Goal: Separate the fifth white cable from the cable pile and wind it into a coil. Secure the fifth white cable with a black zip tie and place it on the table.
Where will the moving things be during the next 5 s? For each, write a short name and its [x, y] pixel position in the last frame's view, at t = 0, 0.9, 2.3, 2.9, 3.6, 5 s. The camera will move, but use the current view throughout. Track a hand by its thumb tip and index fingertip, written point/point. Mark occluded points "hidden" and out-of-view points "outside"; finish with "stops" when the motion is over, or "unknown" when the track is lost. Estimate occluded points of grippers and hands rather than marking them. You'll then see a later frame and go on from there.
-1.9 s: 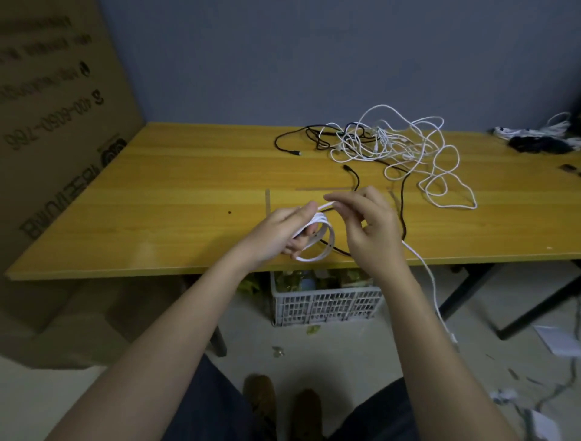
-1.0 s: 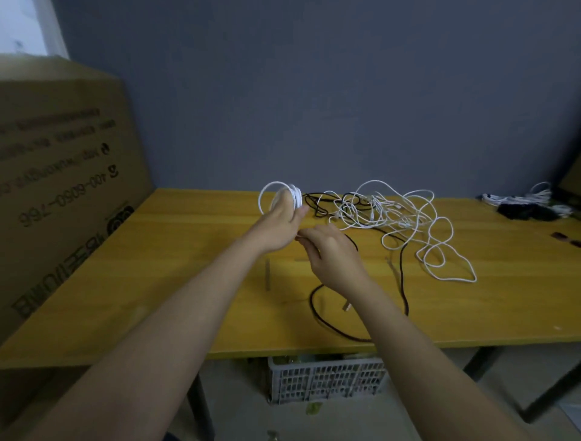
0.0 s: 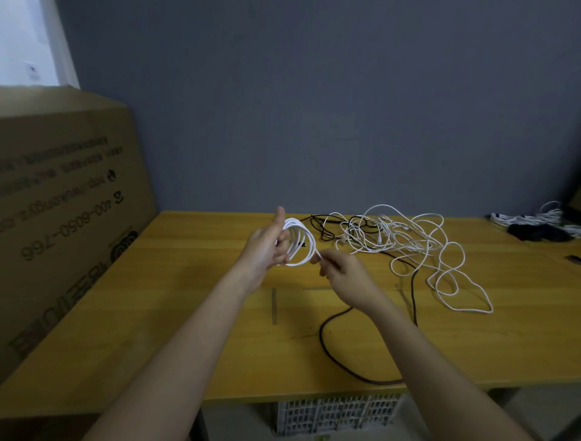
white cable: [297, 242] [313, 273] [319, 243] [344, 190] [408, 96] outside
left hand: [286, 207]/[279, 240] [301, 238]/[305, 255] [306, 227]/[309, 240] [338, 181]/[341, 188] [405, 76]/[406, 94] outside
right hand: [323, 260]/[311, 263] [317, 260]/[314, 268] [342, 227]/[321, 223] [359, 178]/[350, 188] [423, 91]/[410, 103] outside

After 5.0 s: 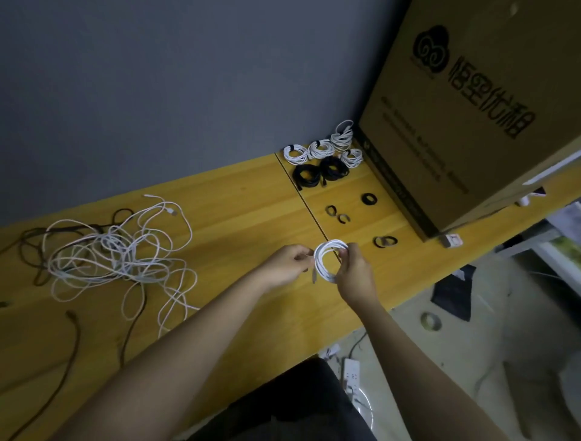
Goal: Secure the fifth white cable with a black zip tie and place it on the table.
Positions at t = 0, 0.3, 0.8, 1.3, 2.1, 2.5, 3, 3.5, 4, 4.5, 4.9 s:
white cable: [331, 260] [371, 229] [384, 205] [384, 193] [375, 184] [375, 174] [370, 174] [378, 164] [386, 168] [391, 170] [395, 171]
black cable tie: [343, 218] [343, 218] [343, 218] [351, 212] [339, 201] [347, 179] [341, 179] [348, 171] [355, 167] [360, 170] [367, 169]
left hand: [315, 256]/[317, 258] [332, 226]/[333, 228] [340, 222]/[342, 223] [342, 215]/[345, 218] [332, 202]/[338, 203] [327, 179]/[335, 180] [338, 188]/[334, 183] [337, 180]/[333, 174] [342, 182]/[343, 175] [341, 185]/[344, 179] [345, 185]/[352, 173]
right hand: [343, 250]/[342, 258] [373, 225]/[372, 232] [381, 206]/[381, 211] [379, 195]/[374, 197] [348, 194]/[351, 202] [346, 186]/[348, 195] [339, 188]/[340, 196] [347, 187]/[348, 182] [349, 176]/[347, 179] stops

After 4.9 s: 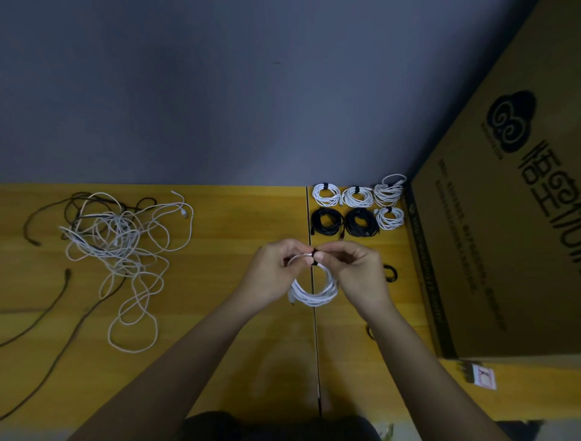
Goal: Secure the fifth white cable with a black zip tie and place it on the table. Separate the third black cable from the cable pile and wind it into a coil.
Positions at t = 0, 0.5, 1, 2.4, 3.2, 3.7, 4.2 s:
white cable: [313, 280] [316, 272] [336, 265] [394, 232] [395, 231] [378, 242] hidden
black cable tie: [314, 256] [320, 250] [330, 244] [389, 224] [393, 223] [373, 233] hidden
black cable: [77, 206] [77, 206] [77, 206] [77, 206] [77, 206] [77, 206] [4, 212]
tangled white cables: [123, 244] [123, 244] [123, 244] [123, 244] [123, 244] [123, 244] [143, 248]
left hand: [311, 258]/[316, 249] [314, 245]/[309, 230] [324, 251]/[329, 234] [388, 242]/[386, 226] [340, 223]/[337, 220] [158, 220]/[151, 214] outside
right hand: [316, 254]/[317, 249] [318, 253]/[312, 236] [327, 246]/[325, 244] [395, 240]/[402, 235] [386, 254]/[391, 247] [235, 220]/[234, 208] [52, 218]/[57, 207]

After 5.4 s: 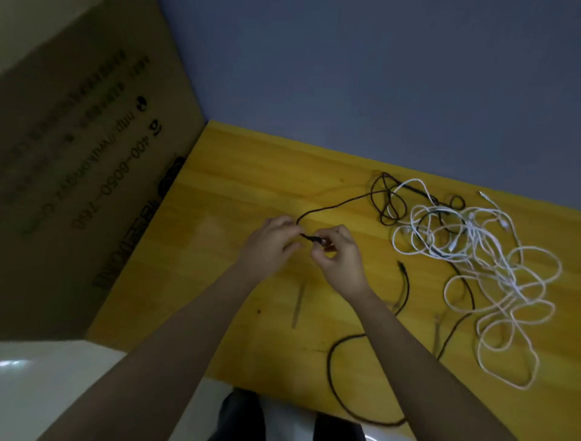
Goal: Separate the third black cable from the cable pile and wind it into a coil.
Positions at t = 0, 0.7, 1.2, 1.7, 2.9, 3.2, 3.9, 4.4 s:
black cable: [363, 195] [345, 262] [374, 305] [340, 412] [456, 189] [353, 223] [334, 206] [345, 201]
left hand: [299, 241]/[304, 230] [317, 242]/[321, 243] [313, 310]/[310, 300] outside [357, 230]/[371, 237] [330, 207]/[342, 221] [332, 196]/[340, 211] [335, 191]/[337, 209]
right hand: [313, 243]/[311, 235] [352, 262]/[349, 258] [391, 321]/[369, 304] [377, 376]/[368, 369] [480, 240]/[475, 225] [375, 233]/[373, 218] [350, 210]/[339, 203] [363, 201]/[360, 189]

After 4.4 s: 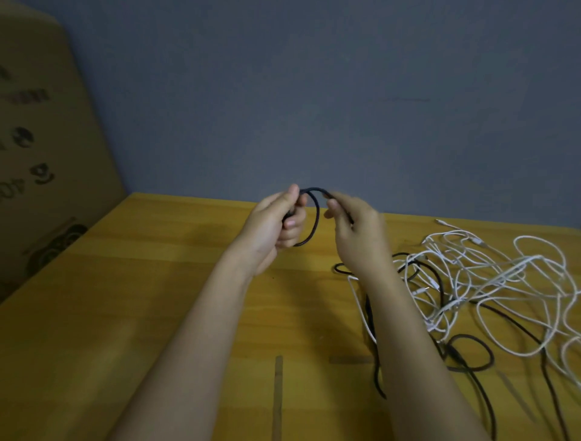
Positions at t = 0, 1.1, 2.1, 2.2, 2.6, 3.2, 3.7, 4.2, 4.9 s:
black cable: [310, 202] [273, 230] [306, 213] [303, 199] [277, 196] [307, 170] [273, 194] [274, 201] [308, 221]
left hand: [295, 184]/[303, 205] [263, 164]/[268, 174] [301, 200]/[297, 219] [280, 177]/[281, 200] [207, 156]/[225, 179] [288, 174]/[277, 209] [273, 158]/[278, 177] [300, 210]/[289, 214] [302, 212]/[282, 225]
right hand: [333, 199]/[325, 192] [286, 259]/[275, 255] [317, 223]/[309, 217] [324, 233]/[316, 231] [321, 226]/[319, 234] [373, 178]/[367, 174] [285, 238]/[283, 239] [307, 254]/[290, 253] [335, 216]/[331, 198]

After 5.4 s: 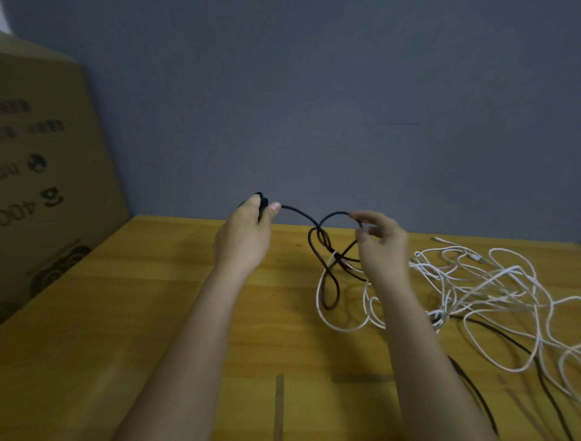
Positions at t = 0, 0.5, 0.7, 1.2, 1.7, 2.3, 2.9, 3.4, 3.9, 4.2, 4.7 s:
black cable: [309, 220] [307, 228] [308, 234] [305, 209] [288, 210] [277, 205] [313, 105] [312, 188] [311, 231] [306, 249] [315, 281]
tangled white cables: [468, 291] [468, 291] [468, 291] [468, 291] [468, 291] [554, 331] hidden hidden hidden hidden hidden
left hand: [273, 197]/[264, 217] [274, 200]/[265, 221] [277, 199]/[268, 218] [316, 207]/[297, 227] [276, 200]/[269, 212] [247, 184]/[240, 194] [292, 88]/[268, 122] [285, 171]/[264, 201] [320, 235]/[296, 246] [299, 250]/[248, 265] [295, 233]/[287, 275]
right hand: [360, 227]/[350, 214] [335, 250]/[312, 233] [321, 268]/[313, 252] [342, 234]/[344, 233] [322, 254]/[322, 236] [423, 294]/[400, 280] [420, 169]/[399, 183] [389, 225]/[378, 221] [359, 228]/[337, 234] [364, 267]/[359, 252] [362, 290]/[362, 290]

